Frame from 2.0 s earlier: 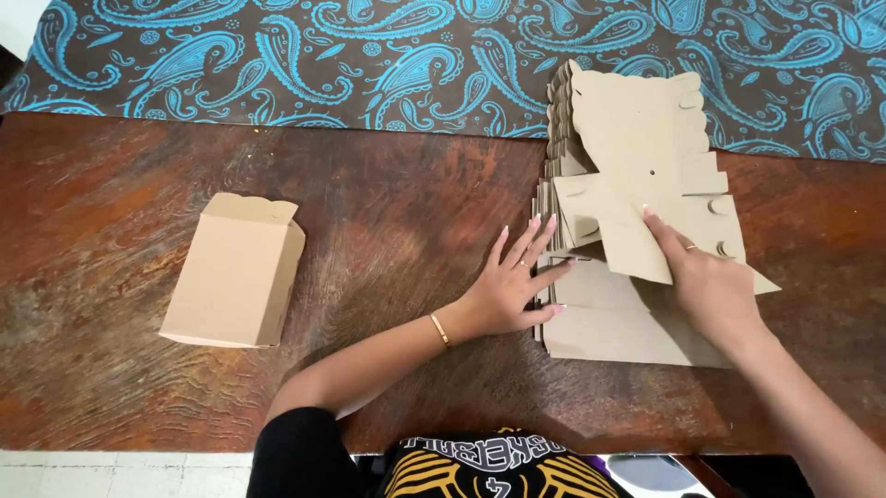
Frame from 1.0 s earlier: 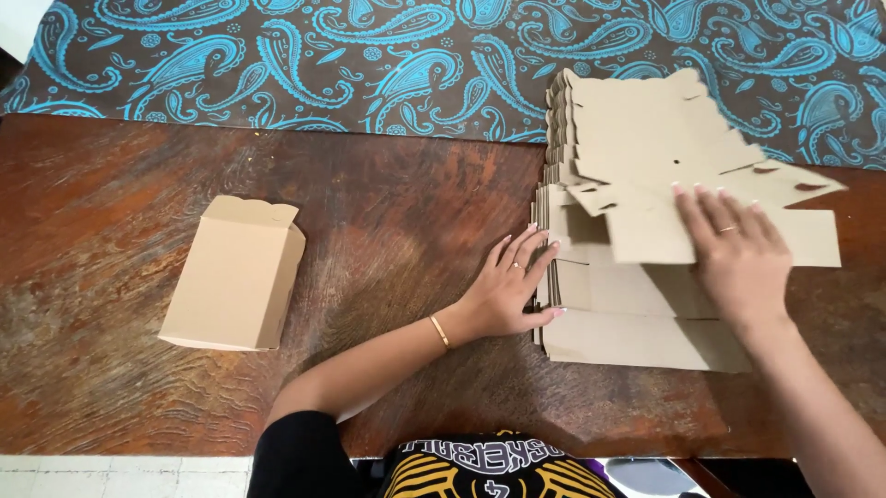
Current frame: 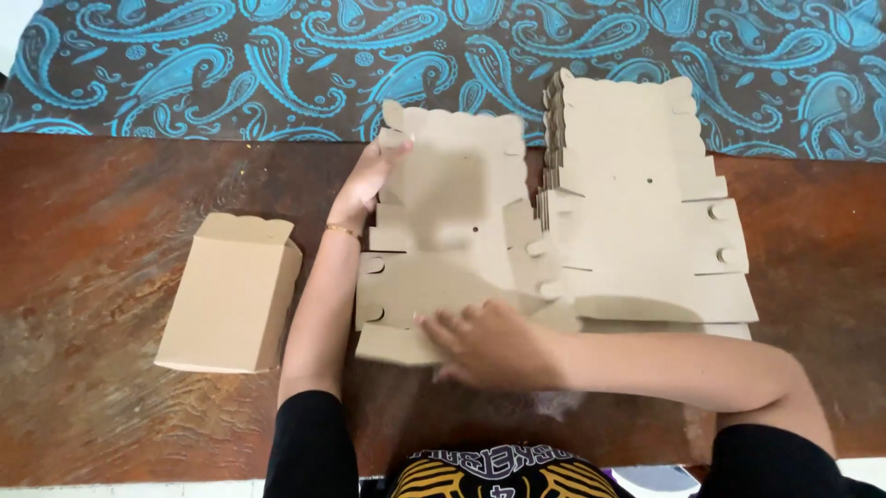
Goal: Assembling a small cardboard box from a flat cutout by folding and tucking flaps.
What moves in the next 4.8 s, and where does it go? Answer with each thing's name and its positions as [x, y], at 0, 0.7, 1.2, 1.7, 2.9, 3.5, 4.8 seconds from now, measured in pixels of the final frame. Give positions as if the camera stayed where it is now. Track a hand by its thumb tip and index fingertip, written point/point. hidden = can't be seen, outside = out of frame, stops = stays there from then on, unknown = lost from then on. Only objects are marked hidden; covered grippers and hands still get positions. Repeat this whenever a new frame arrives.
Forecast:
cardboard box cutout: [454, 238] [481, 171] [491, 180] [461, 236] [482, 222] stops
stack of flat cardboard cutouts: [640, 219] [640, 219] [640, 219] [647, 225] [686, 240] stops
left hand: [419, 136]/[412, 124] [418, 56]/[411, 10] [404, 149]/[405, 160] [453, 213]/[427, 132] [507, 356]/[517, 288] [481, 369]/[496, 321] [477, 350]/[489, 292]
right hand: [457, 365]/[429, 320] [582, 68]/[598, 27] [609, 55]/[614, 45] [530, 111]/[539, 71] [561, 195]/[567, 163] [556, 349]/[523, 319] [509, 374]/[501, 302]

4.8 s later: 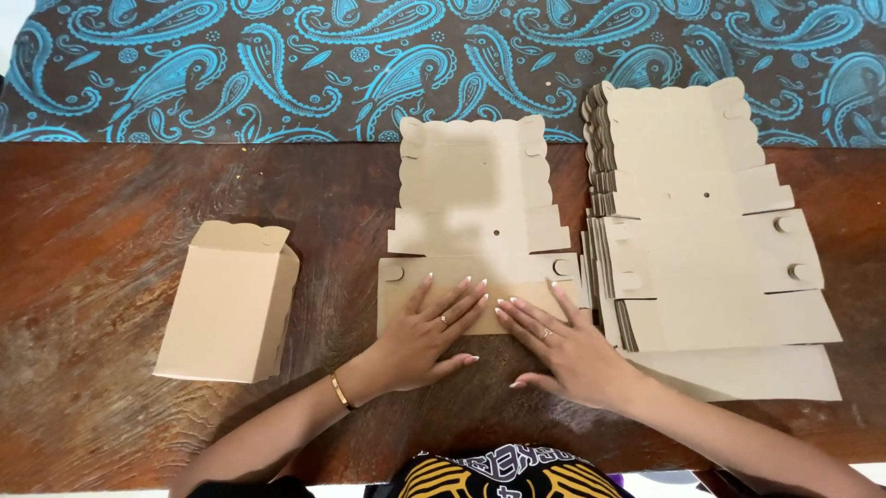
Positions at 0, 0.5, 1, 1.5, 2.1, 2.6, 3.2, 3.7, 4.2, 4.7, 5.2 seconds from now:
cardboard box cutout: [478, 232] [475, 232] [475, 232] [474, 230] [474, 228] [471, 232] [471, 243] [470, 217] [469, 211] [469, 219] [473, 218]
left hand: [477, 359]/[489, 299] [477, 359]/[488, 299] [475, 360]/[487, 302] [475, 355]/[487, 301] [464, 329]/[468, 290] [456, 350]/[467, 284] [419, 326]/[407, 260] [416, 308]/[395, 240] [421, 329]/[386, 255] [419, 328]/[386, 254] [422, 318]/[427, 275]
right hand: [510, 383]/[500, 310] [510, 383]/[506, 303] [503, 380]/[503, 313] [513, 345]/[514, 290] [515, 334]/[512, 286] [526, 346]/[525, 276] [531, 383]/[534, 336] [531, 345]/[532, 322] [552, 338]/[581, 276] [547, 343]/[579, 273] [545, 344]/[584, 290]

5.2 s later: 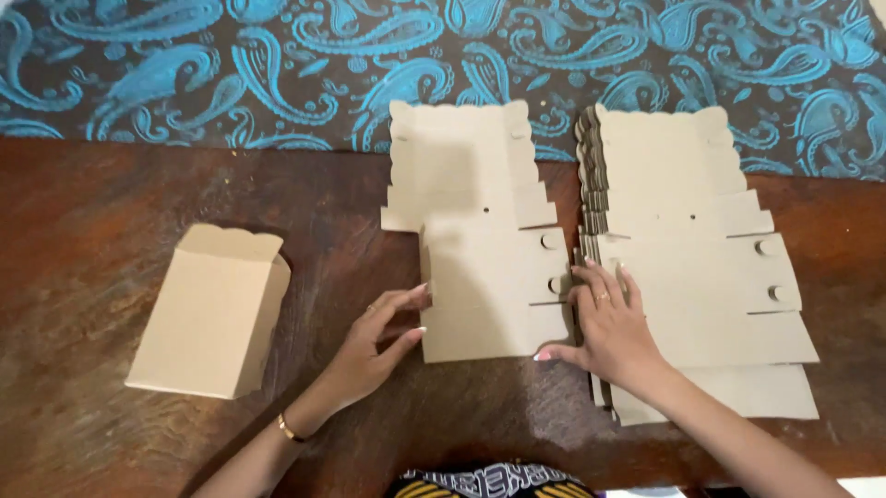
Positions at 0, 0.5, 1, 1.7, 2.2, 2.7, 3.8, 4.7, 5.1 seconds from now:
cardboard box cutout: [473, 230] [483, 231] [482, 230] [479, 234] [474, 231] [470, 228] [468, 213] stops
left hand: [419, 330]/[425, 286] [471, 371]/[459, 297] [470, 409]/[481, 328] [465, 370]/[473, 338] [457, 363]/[463, 303] [451, 358]/[454, 291] [443, 328]/[449, 280] [442, 327]/[452, 283] [451, 356]/[461, 304]
right hand: [539, 358]/[578, 303] [546, 345]/[561, 305] [491, 411]/[485, 333] [480, 361]/[471, 289] [507, 353]/[510, 283] [519, 340]/[523, 264] [538, 251]/[563, 218] [509, 333]/[497, 260] [492, 347]/[479, 278]

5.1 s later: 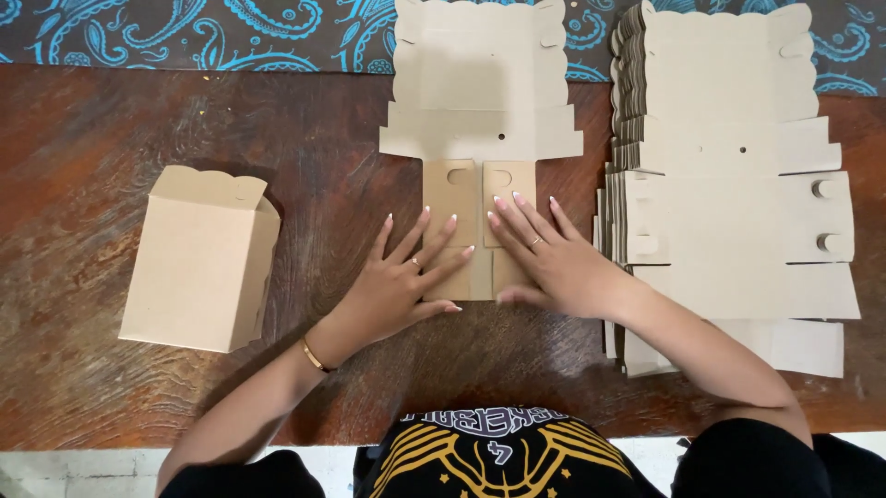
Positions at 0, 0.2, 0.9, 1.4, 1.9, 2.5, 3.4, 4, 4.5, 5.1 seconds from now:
cardboard box cutout: [479, 152] [479, 152] [477, 165] [478, 164] [479, 167] [480, 170] stops
left hand: [459, 309]/[471, 254] [462, 306]/[468, 253] [444, 275]/[446, 228] [449, 281]/[456, 237] [446, 277]/[461, 234] [458, 295]/[461, 233] [445, 270]/[372, 183] [458, 306]/[443, 212] [454, 306]/[462, 229] [422, 258]/[442, 234]
right hand: [503, 299]/[491, 225] [513, 319]/[494, 236] [515, 268]/[519, 255] [519, 276]/[509, 268] [494, 274]/[488, 215] [473, 322]/[475, 224] [512, 275]/[540, 179] [499, 304]/[481, 224] [534, 302]/[483, 232] [541, 268]/[501, 234]

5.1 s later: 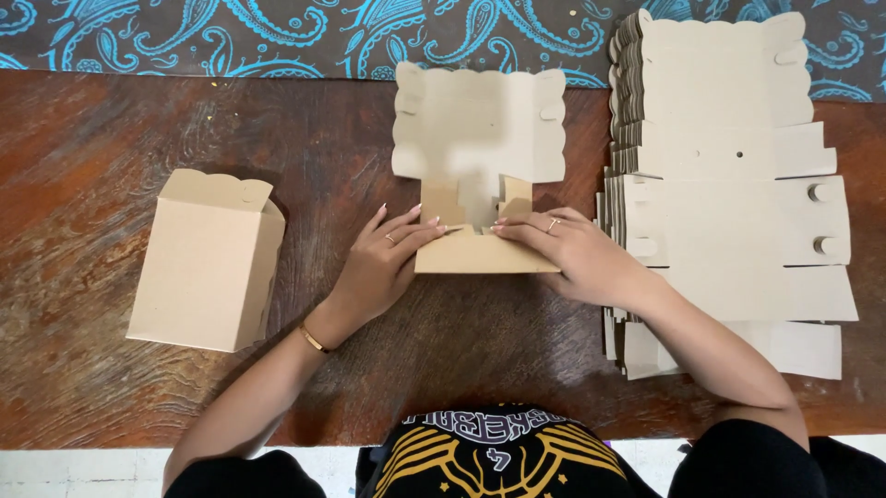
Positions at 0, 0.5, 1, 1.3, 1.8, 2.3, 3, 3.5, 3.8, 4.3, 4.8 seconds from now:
cardboard box cutout: [478, 177] [472, 188] [477, 186] [478, 186] [477, 190] [482, 193] [483, 193] [482, 193] [472, 189] [468, 191] [467, 229]
left hand: [422, 259]/[443, 235] [450, 277]/[437, 248] [456, 272]/[431, 180] [452, 271]/[453, 213] [445, 277]/[455, 220] [459, 286]/[450, 247] [448, 265]/[446, 250] [441, 261]/[437, 250] [436, 248]/[422, 237] [437, 248]/[408, 196] [449, 296]/[425, 247]
right hand: [540, 268]/[500, 235] [512, 270]/[496, 255] [508, 273]/[501, 261] [509, 272]/[503, 259] [502, 282]/[492, 261] [520, 214]/[519, 208] [524, 205]/[538, 148] [518, 207]/[528, 154] [510, 250]/[498, 192] [504, 254]/[494, 202] [497, 293]/[490, 249]

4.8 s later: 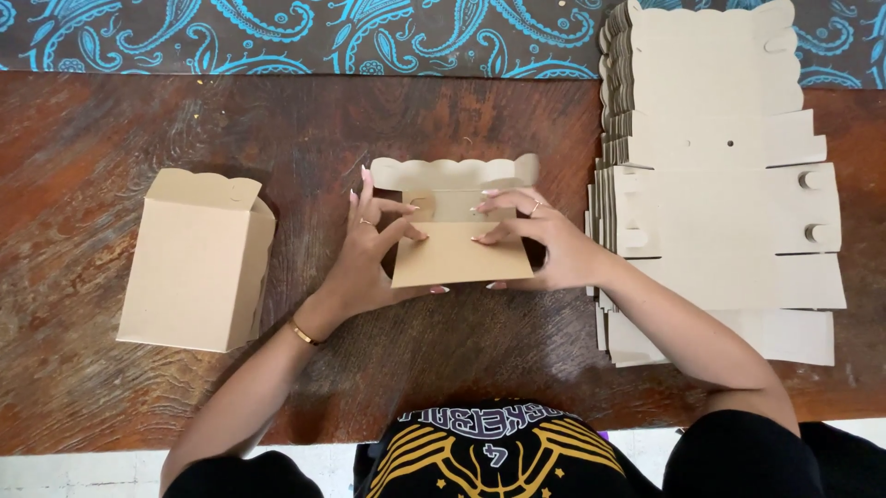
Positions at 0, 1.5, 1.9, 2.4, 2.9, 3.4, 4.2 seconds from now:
cardboard box cutout: [458, 224] [463, 181] [457, 197] [457, 197] [460, 203] [460, 212] [462, 216]
left hand: [442, 292]/[417, 243] [408, 219]/[396, 222] [416, 229]/[389, 235] [414, 227]/[412, 175] [443, 288]/[412, 181] [426, 249]/[422, 201] [425, 253]/[426, 214]
right hand: [490, 288]/[483, 244] [497, 221]/[513, 219] [497, 220]/[527, 221] [491, 232]/[495, 168] [479, 283]/[495, 172] [519, 252]/[479, 192] [517, 233]/[468, 213]

